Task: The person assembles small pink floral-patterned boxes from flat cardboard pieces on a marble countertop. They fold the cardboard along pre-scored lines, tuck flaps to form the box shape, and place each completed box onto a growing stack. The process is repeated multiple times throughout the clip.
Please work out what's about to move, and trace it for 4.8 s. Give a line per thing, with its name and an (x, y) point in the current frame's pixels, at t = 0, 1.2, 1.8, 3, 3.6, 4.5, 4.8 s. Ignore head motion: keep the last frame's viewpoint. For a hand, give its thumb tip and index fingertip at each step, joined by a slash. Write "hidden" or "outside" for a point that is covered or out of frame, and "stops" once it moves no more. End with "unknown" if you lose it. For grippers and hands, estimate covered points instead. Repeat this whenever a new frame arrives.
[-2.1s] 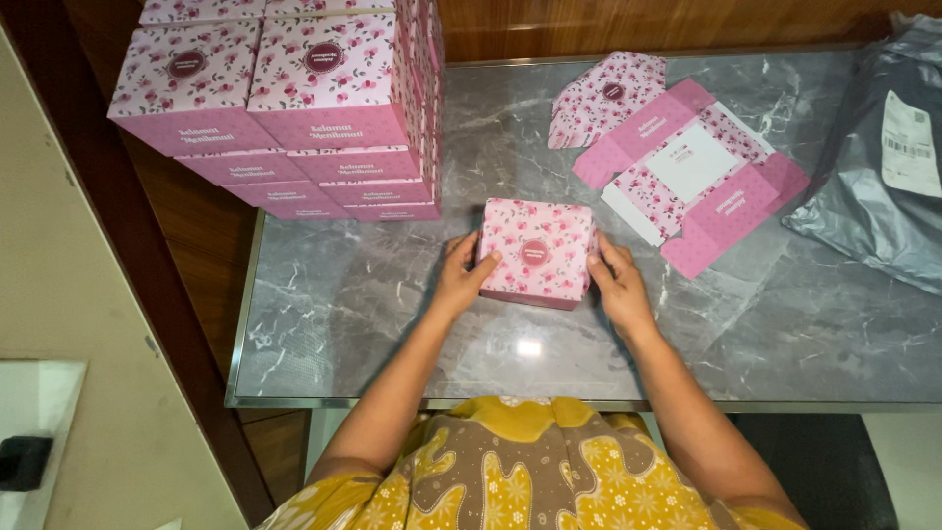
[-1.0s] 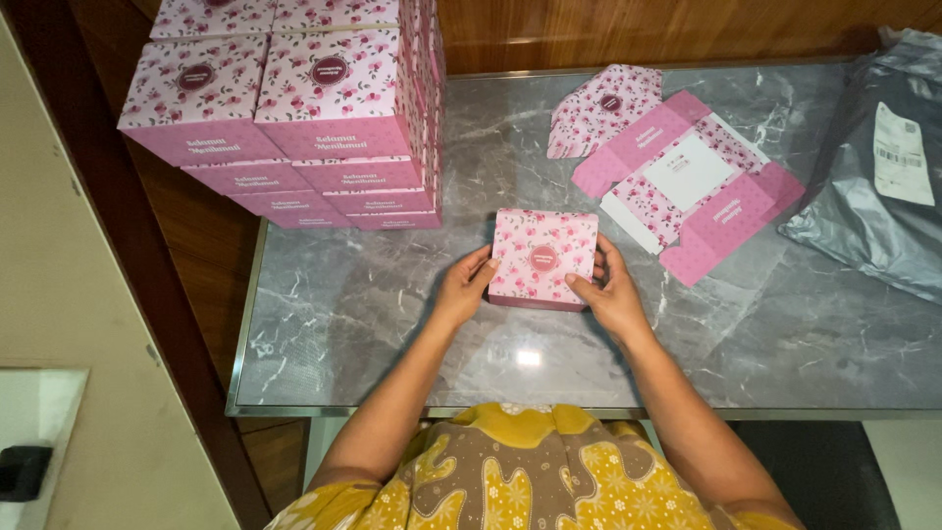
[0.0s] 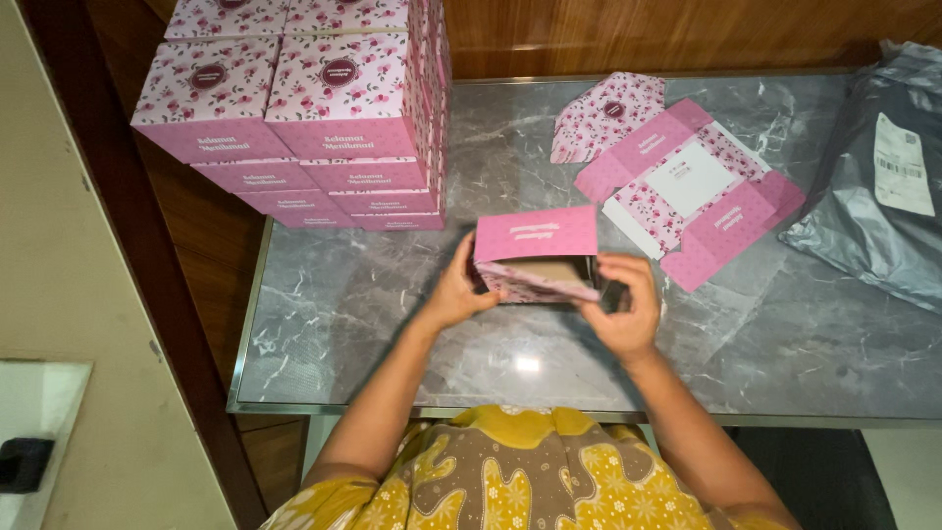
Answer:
pink floral box: (536, 256) (522, 248) (524, 249) (468, 288) (306, 211) outside outside
left hand: (506, 294)/(481, 227) (487, 255)/(480, 216) (491, 262)/(481, 214) (435, 253)/(423, 219) (338, 263)/(339, 264) outside outside
right hand: (576, 297)/(605, 270) (568, 269)/(572, 235) (569, 268)/(572, 233) (513, 302)/(538, 231) (388, 210)/(398, 146) outside outside

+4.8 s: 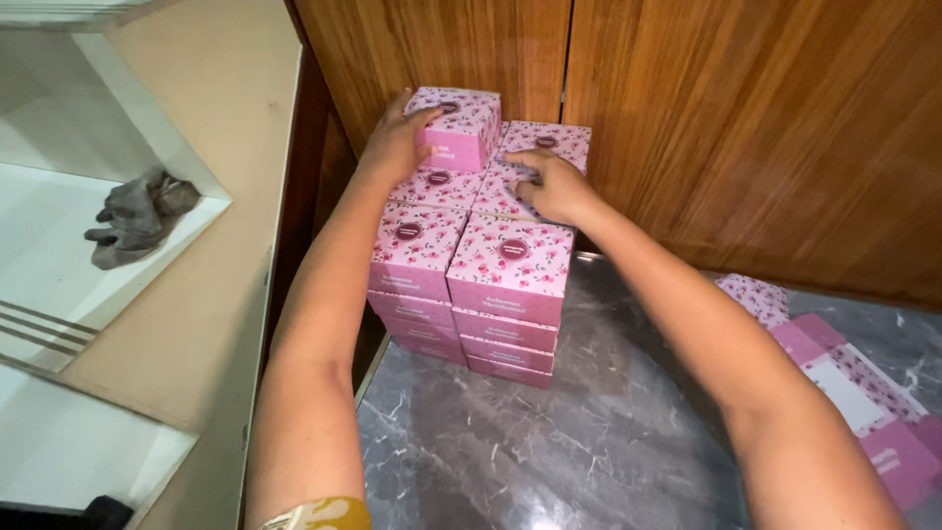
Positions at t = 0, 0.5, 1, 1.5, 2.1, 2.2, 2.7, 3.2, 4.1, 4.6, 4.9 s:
pink floral box: (453, 127) (490, 160) (490, 160) (490, 160) (490, 160) (490, 160) (490, 160) (490, 160) hidden hidden hidden
flat pink floral cardboard box blank: (836, 389) (836, 389) (836, 389) (850, 407) (831, 393) (831, 389) (809, 351) (728, 384) (676, 416) (688, 417) (678, 416)
left hand: (432, 151)/(440, 106) (466, 170)/(452, 103) (643, 445)/(666, 397) (697, 418)/(700, 385) (724, 358)/(708, 354) (716, 346)/(705, 344) (672, 312)/(680, 300) (587, 374)/(607, 350) (626, 410)/(629, 384) (573, 437)/(599, 400) (697, 500)/(685, 428)
right hand: (513, 188)/(506, 158) (679, 325)/(681, 286) (792, 465)/(805, 429) (772, 452)/(788, 423) (798, 435)/(803, 436) (803, 431)/(808, 430) (882, 375)/(870, 377) (865, 449)/(837, 443) (646, 486)/(662, 441) (699, 469)/(713, 437) (707, 466)/(717, 438)

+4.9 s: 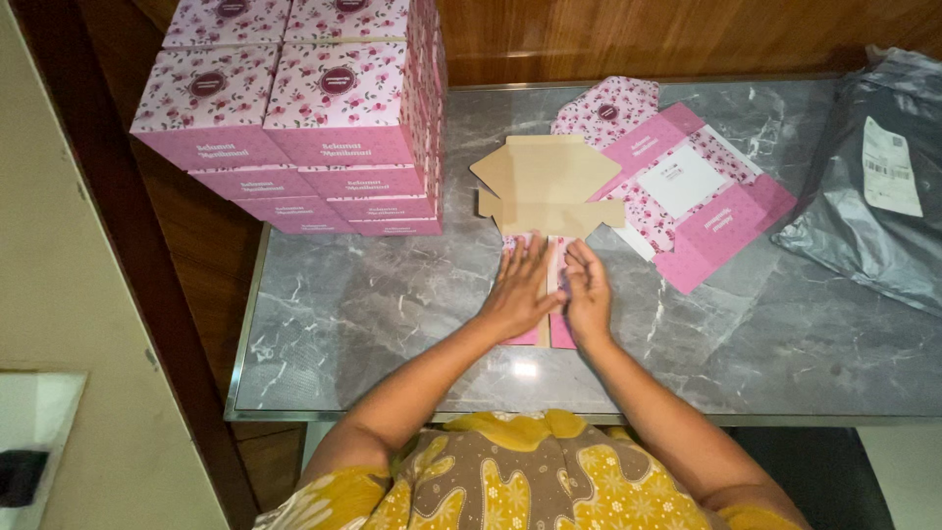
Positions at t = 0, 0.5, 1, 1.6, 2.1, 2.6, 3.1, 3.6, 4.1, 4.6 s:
flat pink floral cardboard box blank: (545, 231) (556, 255) (557, 252) (570, 253) (569, 254) (569, 252) (576, 261) (574, 263) (613, 289) (548, 277)
left hand: (565, 297)/(550, 239) (498, 249)/(474, 217) (458, 187)/(459, 174) (532, 202)/(510, 165) (571, 210)/(540, 168) (528, 202)/(525, 166) (518, 286)/(534, 256) (548, 289)/(547, 280) (600, 329)/(602, 322) (549, 283)/(560, 274)
right hand: (572, 267)/(581, 243) (646, 237)/(668, 228) (683, 188)/(667, 172) (667, 178)/(651, 174) (589, 185)/(591, 167) (614, 181)/(616, 160) (629, 336)/(630, 327) (640, 364)/(656, 330) (699, 319)/(705, 316) (661, 249)/(663, 247)

